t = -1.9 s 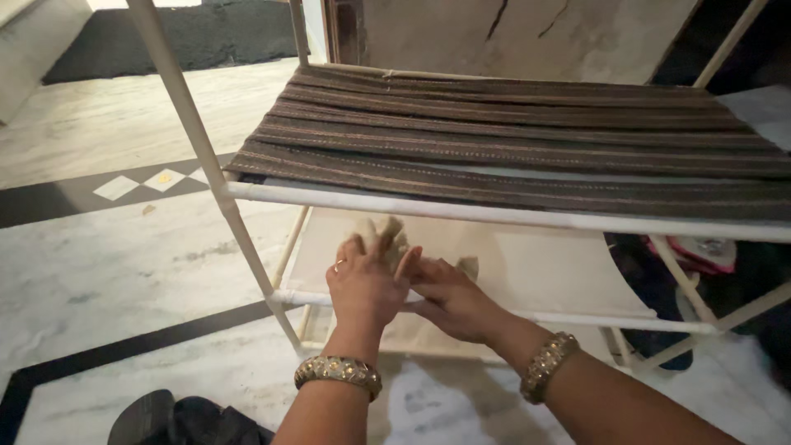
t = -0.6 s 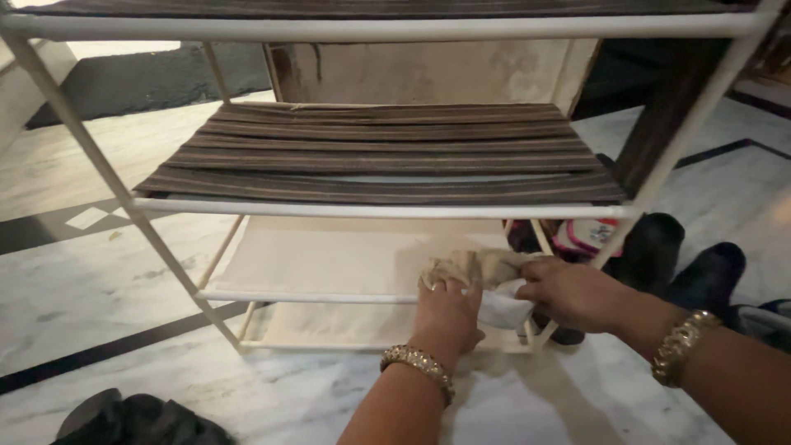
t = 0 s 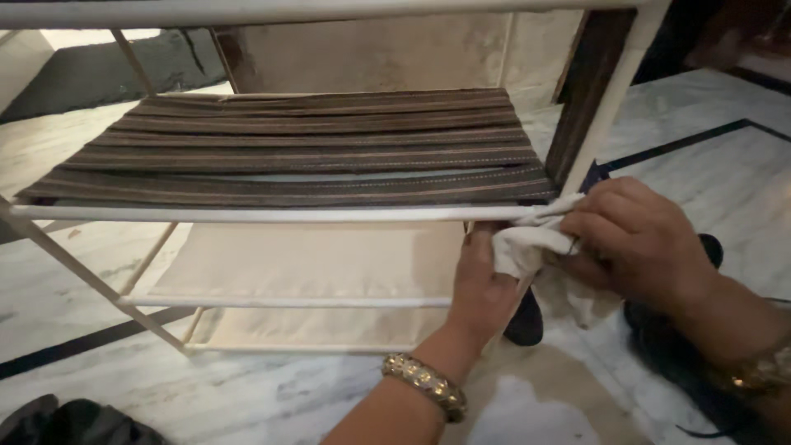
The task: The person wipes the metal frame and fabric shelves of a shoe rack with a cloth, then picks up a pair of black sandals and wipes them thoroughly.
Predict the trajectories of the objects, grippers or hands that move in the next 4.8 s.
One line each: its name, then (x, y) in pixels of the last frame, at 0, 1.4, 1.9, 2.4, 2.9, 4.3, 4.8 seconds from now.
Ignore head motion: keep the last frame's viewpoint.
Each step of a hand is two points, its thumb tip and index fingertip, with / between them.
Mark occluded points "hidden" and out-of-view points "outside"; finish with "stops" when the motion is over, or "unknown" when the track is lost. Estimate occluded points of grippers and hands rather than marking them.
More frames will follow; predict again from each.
off-white cleaning cloth: (539, 247) (481, 349) (451, 365) (417, 341) (405, 340) (395, 330) (409, 310)
left hand: (514, 263)/(501, 211) (452, 353)/(436, 334) (387, 339)/(392, 318) (389, 374)/(402, 342) (388, 410)/(397, 361) (357, 396)/(351, 351) (312, 372)/(320, 330)
right hand: (568, 258)/(571, 228) (503, 337)/(511, 336) (468, 333)/(462, 323) (460, 378)/(438, 339) (420, 375)/(433, 335) (433, 335)/(419, 328) (399, 334)/(421, 308)

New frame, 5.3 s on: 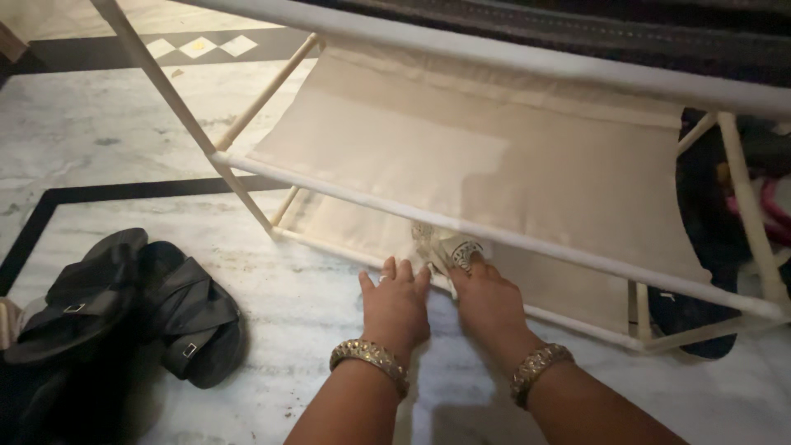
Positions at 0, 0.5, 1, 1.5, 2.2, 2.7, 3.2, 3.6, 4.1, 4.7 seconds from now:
off-white cleaning cloth: (445, 251) (498, 268) (398, 244) (298, 220) (310, 221) (319, 222) (321, 229) (432, 257) (548, 291) (485, 268)
left hand: (414, 311)/(424, 266) (425, 329)/(425, 277) (403, 298)/(387, 238) (339, 291)/(309, 227) (437, 308)/(428, 260) (361, 288)/(335, 232) (372, 288)/(356, 249) (459, 326)/(460, 284) (585, 380)/(583, 310) (485, 337)/(503, 278)
right hand: (465, 295)/(452, 267) (507, 301)/(520, 286) (484, 250)/(490, 258) (345, 258)/(318, 244) (526, 261)/(530, 252) (354, 267)/(345, 248) (383, 292)/(359, 289) (488, 316)/(469, 314) (612, 335)/(582, 319) (507, 303)/(494, 297)

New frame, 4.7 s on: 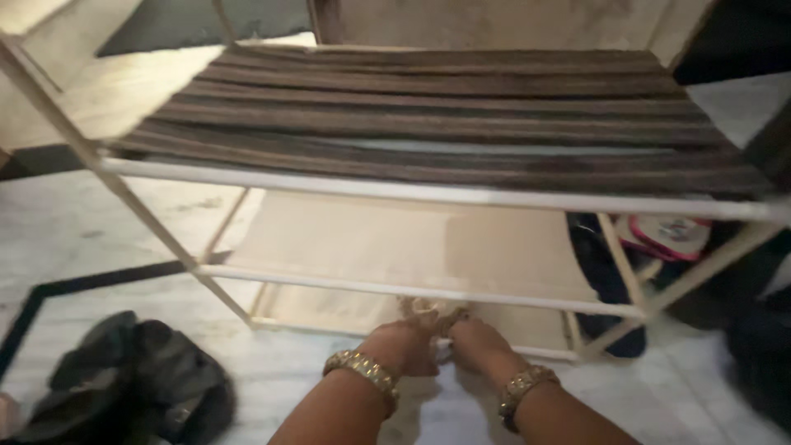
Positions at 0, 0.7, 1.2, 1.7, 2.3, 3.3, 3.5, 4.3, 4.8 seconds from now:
off-white cleaning cloth: (433, 313) (270, 303) (254, 334) (222, 354) (196, 256) (189, 206) (195, 189) (193, 245) (210, 261)
left hand: (435, 375)/(446, 320) (287, 351)/(291, 310) (249, 364)/(255, 316) (203, 308)/(216, 285) (183, 159)/(183, 161) (145, 155)/(144, 134) (170, 188)/(175, 167) (185, 200)/(205, 193) (212, 247)/(226, 209)
right hand: (459, 342)/(449, 337) (278, 322)/(257, 329) (247, 321)/(241, 317) (217, 334)/(228, 289) (204, 316)/(241, 278) (204, 234)/(222, 184) (221, 251)/(232, 210) (198, 248)/(220, 239) (210, 269)/(208, 209)

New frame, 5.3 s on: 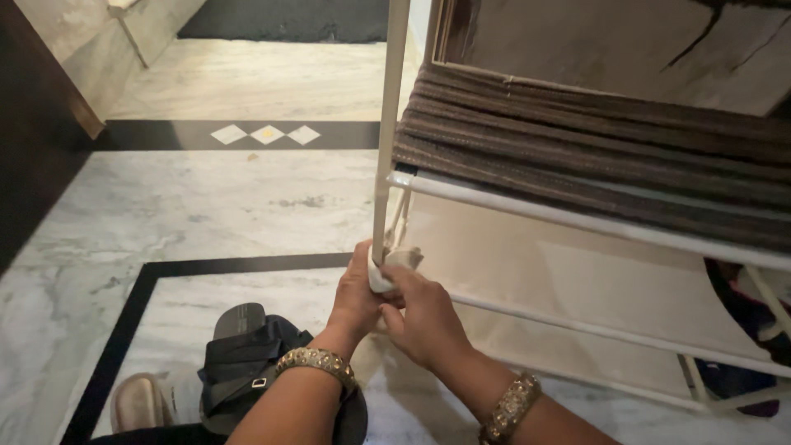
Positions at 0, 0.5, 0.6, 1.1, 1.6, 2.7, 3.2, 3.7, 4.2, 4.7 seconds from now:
off-white cleaning cloth: (391, 269) (395, 299) (402, 303) (398, 314) (375, 279) (462, 85) outside outside outside outside
left hand: (396, 285)/(384, 243) (396, 302)/(384, 279) (398, 304)/(385, 280) (390, 309)/(388, 292) (370, 276)/(371, 249) (452, 21)/outside (442, 19)/outside outside outside outside
right hand: (385, 309)/(382, 269) (385, 356)/(389, 298) (391, 363)/(395, 307) (389, 373)/(401, 317) (382, 339)/(389, 281) (485, 179)/(523, 42) (487, 35)/outside outside outside outside

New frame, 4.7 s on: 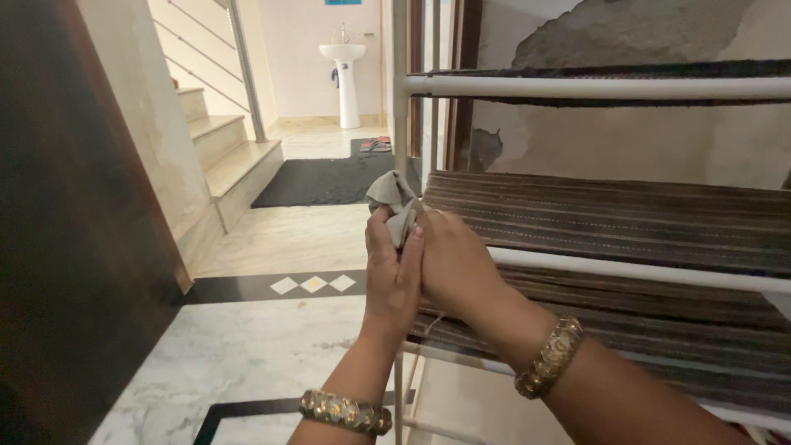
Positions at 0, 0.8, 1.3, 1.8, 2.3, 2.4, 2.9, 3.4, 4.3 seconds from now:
off-white cleaning cloth: (395, 206) (381, 85) (370, 2) (343, 57) (363, 134) (363, 149) (370, 218) (375, 244) (453, 230)
left hand: (417, 229)/(398, 206) (403, 111)/(383, 71) outside (372, 83)/(362, 46) (373, 165)/(358, 130) (375, 182)/(368, 154) (380, 240)/(384, 216) (388, 284)/(384, 260) (519, 275)/(505, 253)
right hand: (412, 239)/(413, 204) (412, 127)/(403, 109) outside (380, 88)/(365, 16) (386, 157)/(370, 111) (390, 173)/(371, 126) (392, 255)/(375, 198) (400, 284)/(389, 254) (514, 282)/(503, 256)

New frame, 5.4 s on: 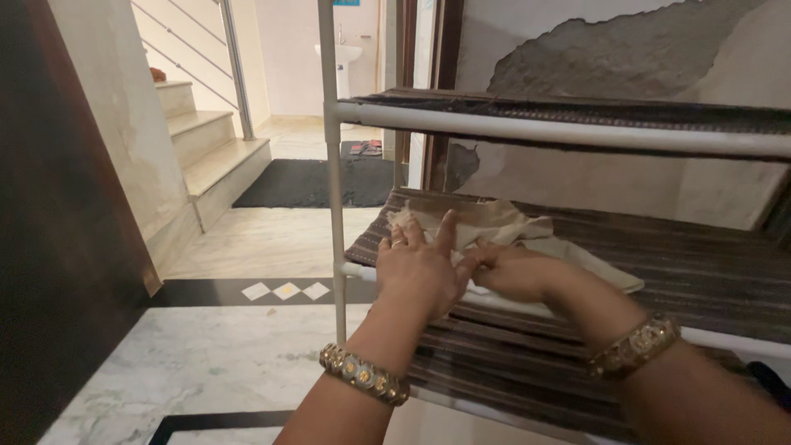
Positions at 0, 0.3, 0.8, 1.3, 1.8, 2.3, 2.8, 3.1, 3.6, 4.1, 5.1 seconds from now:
off-white cleaning cloth: (492, 235) (487, 239) (656, 243) (557, 223) (459, 204) (405, 178) (416, 175) (389, 181) (357, 236) (363, 235) (415, 241)
left hand: (476, 255)/(446, 205) (483, 265)/(439, 211) (488, 271)/(444, 236) (490, 273)/(444, 218) (482, 268)/(434, 222) (427, 218)/(387, 170) (431, 206)/(393, 177) (440, 190)/(386, 170) (430, 209)/(424, 206) (405, 230)/(409, 223) (460, 280)/(431, 246)
right hand: (465, 275)/(458, 266) (504, 265)/(506, 264) (654, 257)/(661, 260) (538, 256)/(541, 240) (485, 235)/(467, 223) (405, 229)/(386, 218) (407, 218)/(399, 202) (388, 231)/(372, 204) (383, 268)/(377, 260) (394, 276)/(373, 266) (460, 261)/(452, 265)

